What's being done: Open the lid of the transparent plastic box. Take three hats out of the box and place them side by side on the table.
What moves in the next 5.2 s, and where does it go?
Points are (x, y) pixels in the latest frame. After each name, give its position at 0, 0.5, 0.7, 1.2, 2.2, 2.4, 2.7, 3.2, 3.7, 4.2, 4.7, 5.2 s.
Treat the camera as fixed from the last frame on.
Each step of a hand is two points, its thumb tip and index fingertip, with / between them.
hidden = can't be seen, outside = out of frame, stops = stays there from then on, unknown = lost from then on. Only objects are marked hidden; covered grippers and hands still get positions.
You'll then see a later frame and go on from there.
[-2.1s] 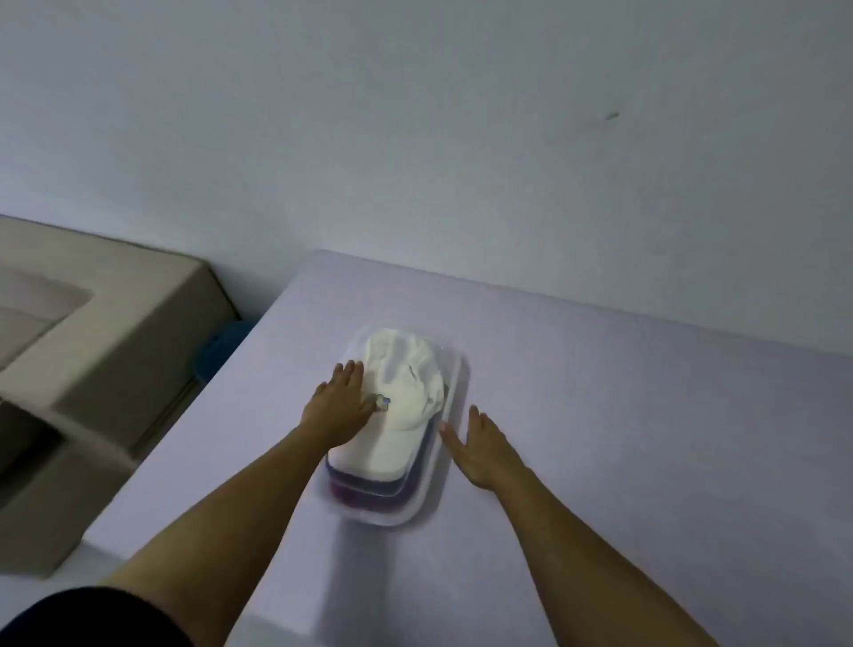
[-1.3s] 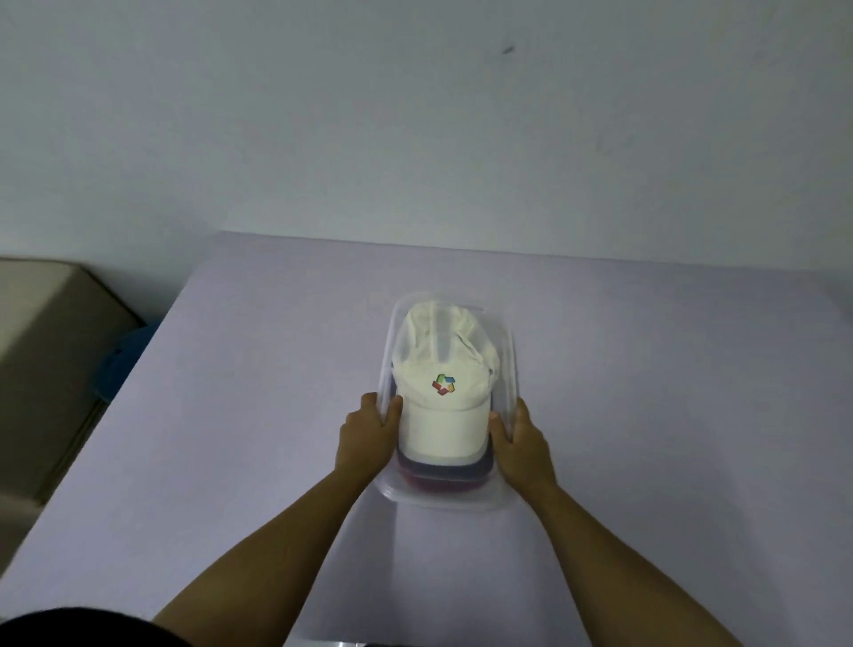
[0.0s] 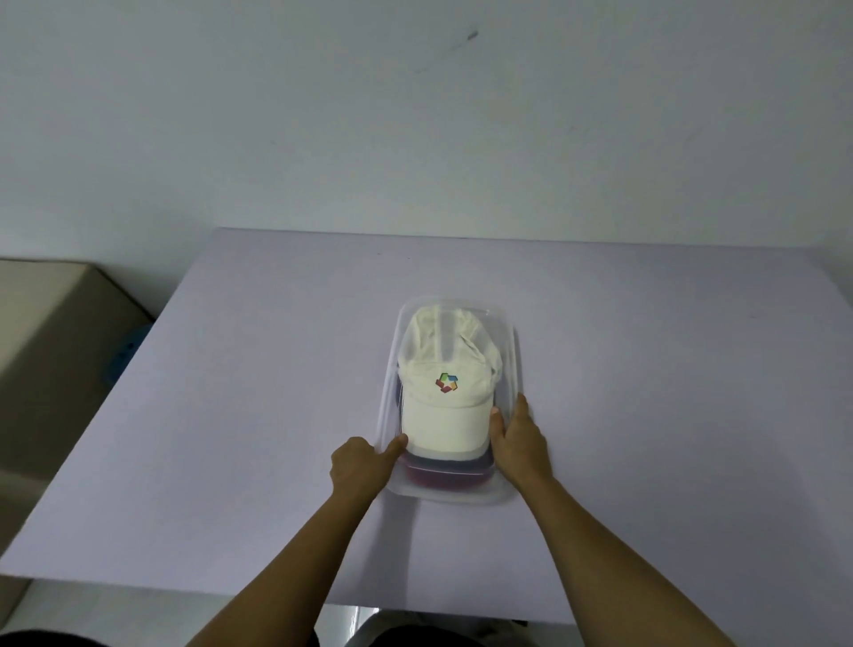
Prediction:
transparent plastic lid: (448, 395) (447, 396) (447, 392) (433, 360) (334, 397) stops
white cap with colorful logo: (448, 382) (448, 382) (448, 382) (448, 382) (448, 382) (448, 382) (443, 384) (443, 360) (594, 304) (565, 319) (557, 307) (557, 307)
black cap with maroon brim: (446, 478) (446, 478) (446, 478) (446, 478) (446, 478) (446, 478) (446, 478) (446, 478) (446, 478) (446, 478) (446, 478) (440, 403)
left hand: (402, 431)/(373, 463) (401, 434)/(371, 465) (399, 430)/(370, 454) (368, 397)/(344, 403) (282, 412)/(268, 414) (289, 417)/(263, 407) (368, 384)/(346, 360) (385, 391)/(376, 379) stops
right hand: (494, 407)/(519, 390) (495, 406)/(519, 391) (495, 406)/(518, 391) (475, 384)/(501, 358) (495, 471)/(517, 418) (491, 465)/(518, 419) (457, 469)/(447, 391) (465, 428)/(451, 373) (615, 382)/(605, 330) (596, 376)/(572, 335) (521, 374)/(502, 337) (475, 476)/(441, 391)

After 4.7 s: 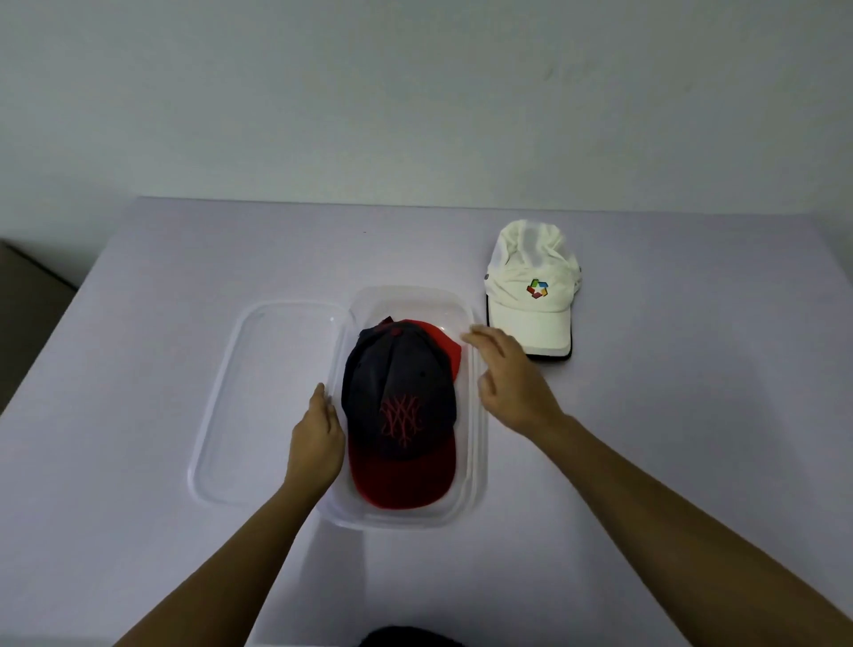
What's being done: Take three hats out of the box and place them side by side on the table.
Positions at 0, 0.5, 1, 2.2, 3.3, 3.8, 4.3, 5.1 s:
black cap with maroon brim: (400, 412) (396, 408) (396, 351) (551, 443) (546, 462) stops
red cap with black patch: (445, 345) (445, 345) (445, 345) (445, 345) (401, 398) (398, 368) (530, 332) (729, 456)
left hand: (327, 401)/(318, 384) (329, 401)/(319, 380) (318, 343)/(339, 358) (538, 444)/(509, 418) (368, 440)/(361, 432) (329, 395)/(356, 388) (445, 365)/(481, 356) (737, 488)/(668, 431)
right hand: (487, 374)/(465, 331) (434, 491)/(395, 394) (442, 419)/(410, 361) (572, 493)/(611, 441) (411, 423)/(442, 409) (421, 381)/(424, 374) (627, 362)/(593, 351) (764, 480)/(753, 456)

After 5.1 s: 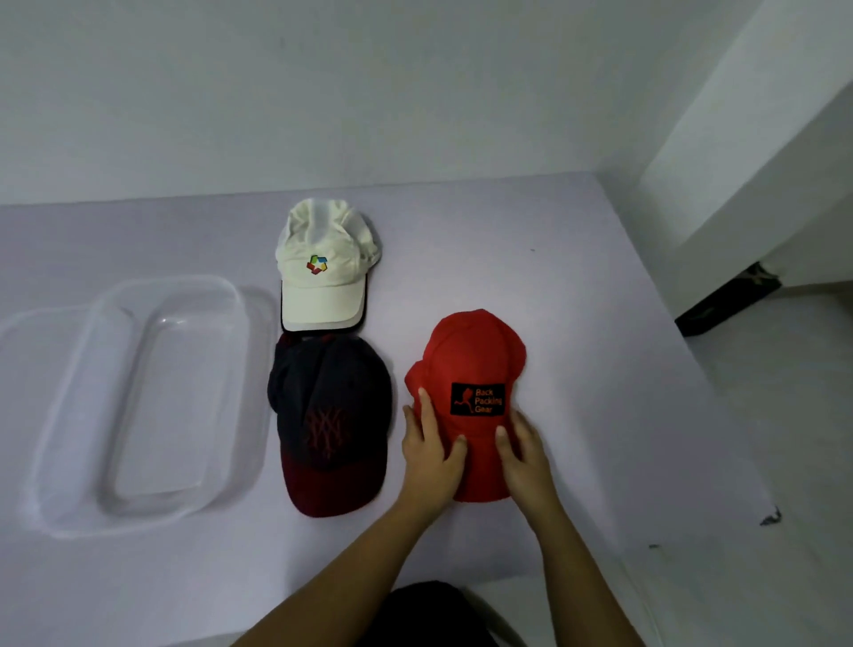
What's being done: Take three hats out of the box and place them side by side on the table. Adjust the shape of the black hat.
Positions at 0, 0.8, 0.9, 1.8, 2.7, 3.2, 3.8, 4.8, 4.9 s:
black cap with maroon brim: (331, 422) (331, 422) (334, 422) (300, 384) (315, 365) (315, 368) (308, 372) (339, 371) (341, 374)
left hand: (464, 430)/(416, 388) (312, 524)/(295, 444) (315, 527)/(290, 449) (270, 456)/(266, 403) (247, 440)/(271, 385) (221, 448)/(242, 379) (229, 440)/(239, 372) (260, 486)/(272, 395) (249, 500)/(255, 384)
right hand: (495, 419)/(503, 398) (389, 508)/(377, 441) (357, 499)/(369, 438) (307, 449)/(324, 385) (331, 436)/(313, 352) (316, 447)/(307, 355) (323, 458)/(311, 365) (338, 447)/(334, 375) (342, 449)/(332, 380)

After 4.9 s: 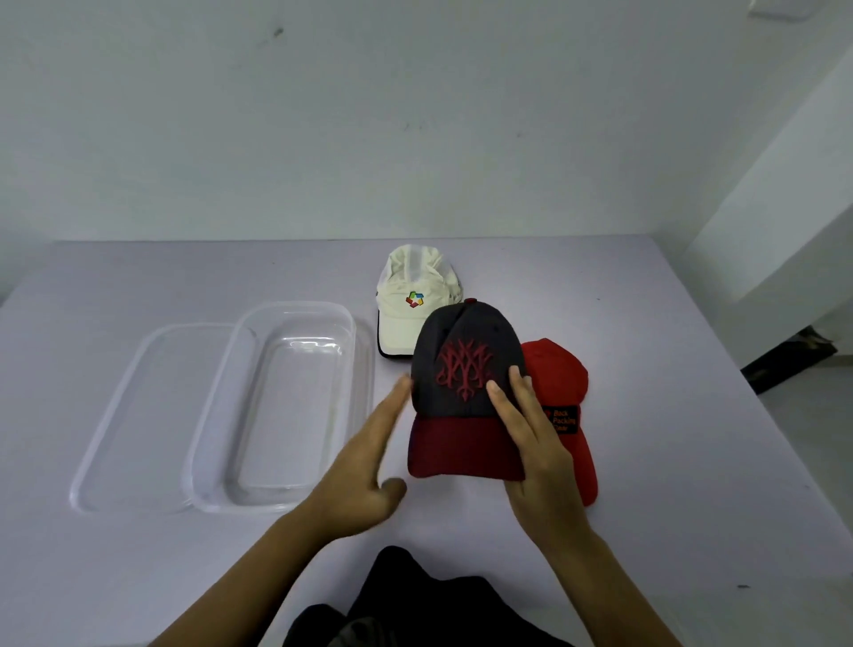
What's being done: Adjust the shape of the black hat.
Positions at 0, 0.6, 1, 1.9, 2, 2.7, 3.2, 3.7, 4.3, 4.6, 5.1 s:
black cap with maroon brim: (467, 384) (433, 410) (447, 426) (435, 464) (433, 463) (425, 455) (422, 453) (421, 455) (420, 459) stops
left hand: (406, 477)/(419, 379) (410, 313)/(432, 331) (437, 323)/(457, 340) (397, 400)/(399, 415) (393, 399)/(397, 414) (387, 393)/(388, 409) (386, 380)/(389, 394) (384, 381)/(388, 396) (379, 386)/(383, 404) (388, 396)/(388, 413) (383, 396)/(387, 413)
right hand: (485, 439)/(495, 375) (489, 481)/(460, 417) (487, 352)/(465, 342) (465, 403)/(453, 415) (462, 405)/(447, 417) (447, 399)/(447, 404) (434, 380)/(434, 400) (445, 390)/(440, 402) (437, 397)/(439, 407) (446, 396)/(441, 407) (444, 400)/(446, 408)

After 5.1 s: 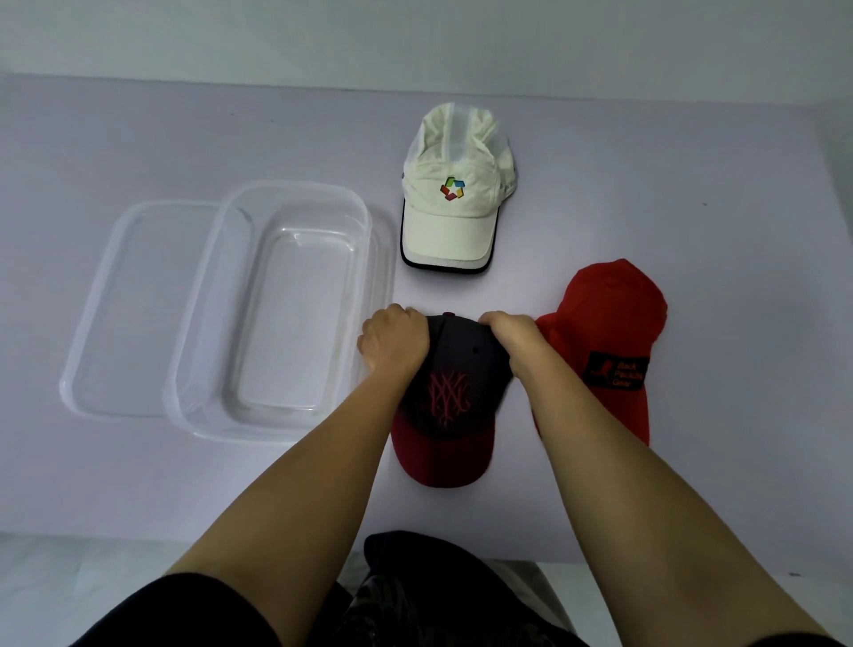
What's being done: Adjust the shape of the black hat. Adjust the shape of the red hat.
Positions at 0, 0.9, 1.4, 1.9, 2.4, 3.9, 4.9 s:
black cap with maroon brim: (448, 396) (444, 391) (442, 381) stops
red cap with black patch: (608, 363) (608, 363) (608, 363) (608, 363) (608, 363) (682, 334) (657, 364)
left hand: (403, 313)/(408, 334) (430, 426)/(403, 310) (424, 412)/(387, 322) (427, 425)/(392, 335) (532, 456)/(535, 387) (668, 421)/(632, 306) (656, 463)/(607, 341)
right hand: (479, 324)/(480, 333) (451, 451)/(490, 323) (447, 447)/(503, 336) (449, 445)/(502, 339) (608, 469)/(654, 412) (712, 441)/(761, 352) (665, 451)/(714, 372)

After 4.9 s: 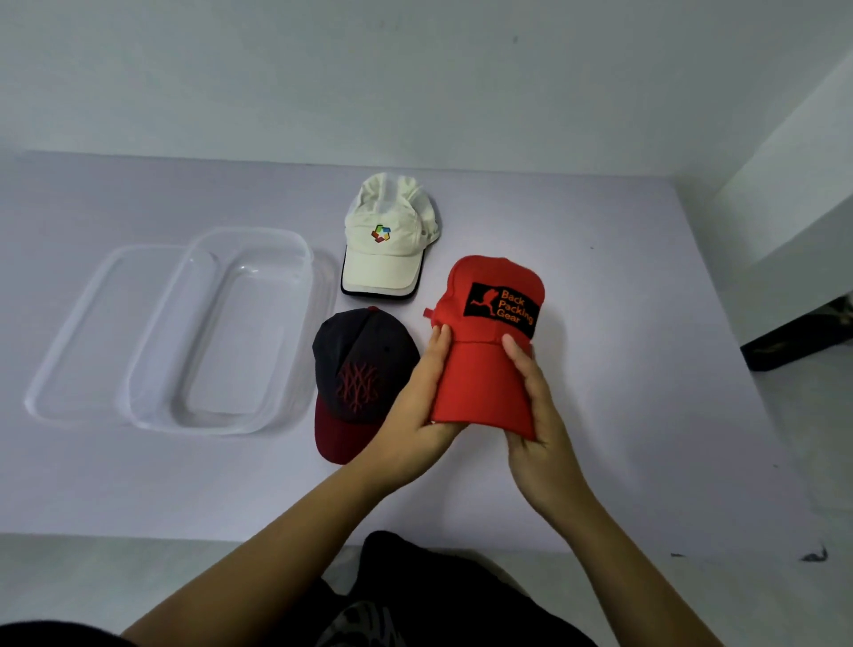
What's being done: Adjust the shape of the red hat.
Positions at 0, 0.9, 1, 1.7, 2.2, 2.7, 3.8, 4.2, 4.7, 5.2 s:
red cap with black patch: (486, 340) (444, 349) (434, 347) (502, 414) (500, 414) (501, 418) (492, 409) (493, 408) (492, 402) (492, 401)
left hand: (479, 409)/(448, 323) (424, 271)/(445, 275) (427, 273)/(447, 276) (478, 335)/(473, 358) (472, 343)/(476, 352) (475, 341)/(471, 364) (467, 312)/(472, 324) (456, 344)/(461, 356) (443, 335)/(452, 342) (440, 389)/(455, 370)
right hand: (485, 400)/(501, 332) (494, 459)/(479, 377) (504, 422)/(521, 331) (538, 350)/(525, 349) (540, 349)/(536, 375) (541, 345)/(531, 370) (550, 329)/(530, 336) (548, 360)/(534, 362) (551, 351)/(542, 357) (554, 385)/(540, 369)

